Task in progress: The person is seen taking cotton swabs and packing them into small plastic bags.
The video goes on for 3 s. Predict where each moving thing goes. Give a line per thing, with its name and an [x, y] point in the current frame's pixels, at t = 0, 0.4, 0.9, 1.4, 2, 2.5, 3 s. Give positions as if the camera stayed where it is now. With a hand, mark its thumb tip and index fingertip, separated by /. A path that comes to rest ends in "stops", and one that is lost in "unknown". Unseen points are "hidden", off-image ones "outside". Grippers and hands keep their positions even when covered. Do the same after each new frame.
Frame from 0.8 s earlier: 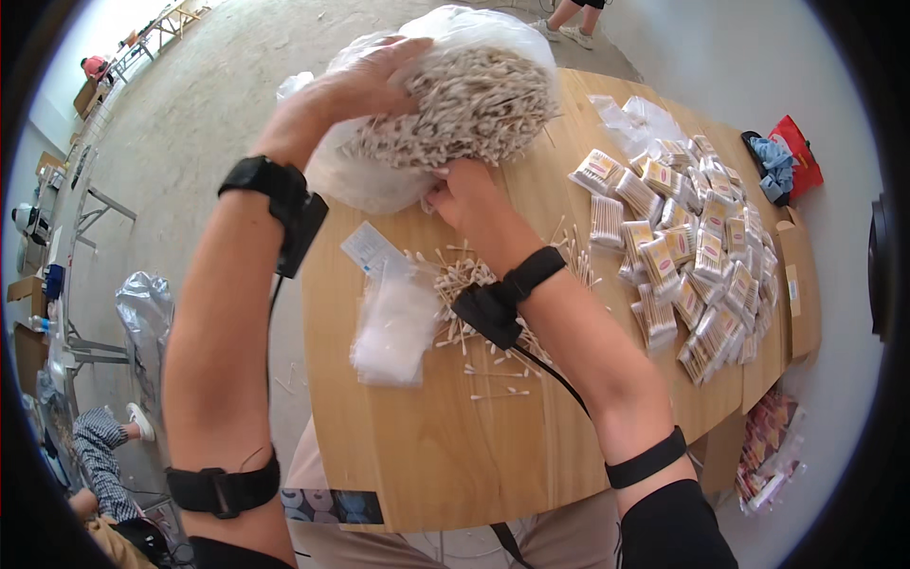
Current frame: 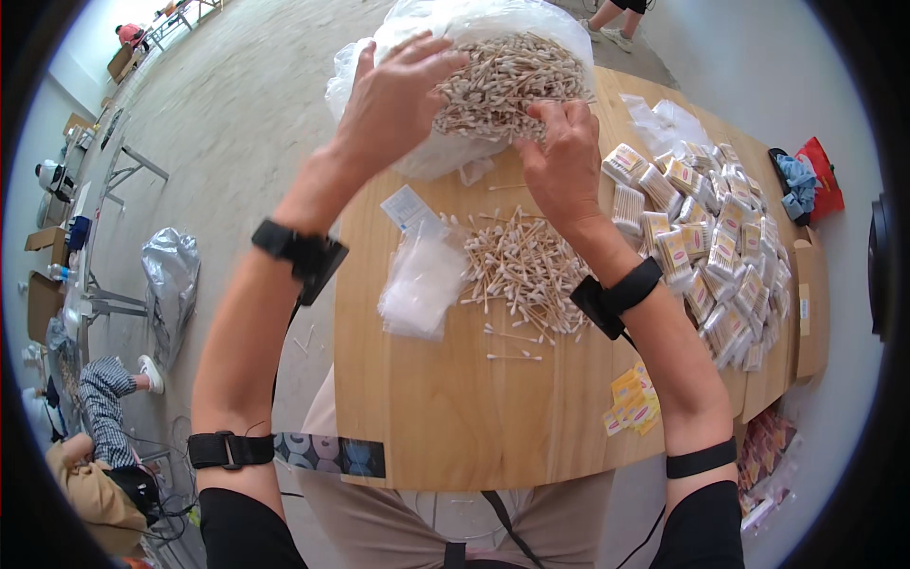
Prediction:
large white plastic bag of cotton swabs: [476, 85] [457, 83] [460, 81] [469, 86] [465, 83] [470, 81] [478, 86]
stack of small clear plastic bags: [422, 279] [425, 288] [402, 316] stops
pile of packaged cotton swabs: [702, 245] [702, 245] [702, 245] [702, 245] [731, 248] stops
left hand: [438, 99]/[464, 58] [456, 283]/[441, 212] [422, 235]/[381, 170] [395, 156]/[365, 103] [382, 161]/[365, 109] [380, 165]/[371, 112] [395, 168]/[391, 111]
right hand: [528, 139]/[540, 114] [531, 121]/[529, 76] [520, 124]/[509, 78] [537, 141]/[541, 96] [649, 206]/[640, 174] [664, 206]/[660, 180] [581, 72]/[595, 63]

